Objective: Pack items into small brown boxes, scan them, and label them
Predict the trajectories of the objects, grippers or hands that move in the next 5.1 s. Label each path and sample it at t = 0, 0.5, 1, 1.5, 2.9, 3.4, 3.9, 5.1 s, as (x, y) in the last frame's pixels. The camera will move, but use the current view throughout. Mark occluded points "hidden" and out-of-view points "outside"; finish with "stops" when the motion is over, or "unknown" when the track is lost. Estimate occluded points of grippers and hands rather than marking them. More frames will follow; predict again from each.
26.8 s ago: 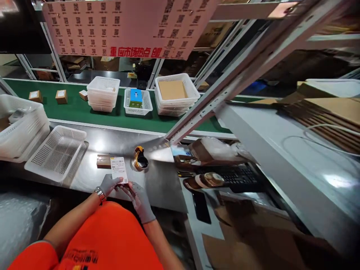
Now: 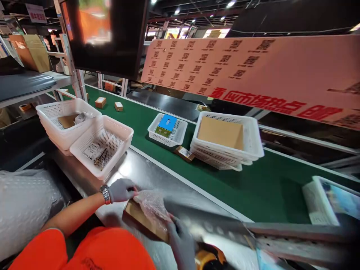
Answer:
bubble wrap sheet: (152, 206) (153, 203) (155, 201) (156, 209) hidden hidden (145, 220) (148, 213)
small metallic item: (101, 157) (113, 172) (126, 189) (141, 210) hidden hidden hidden hidden

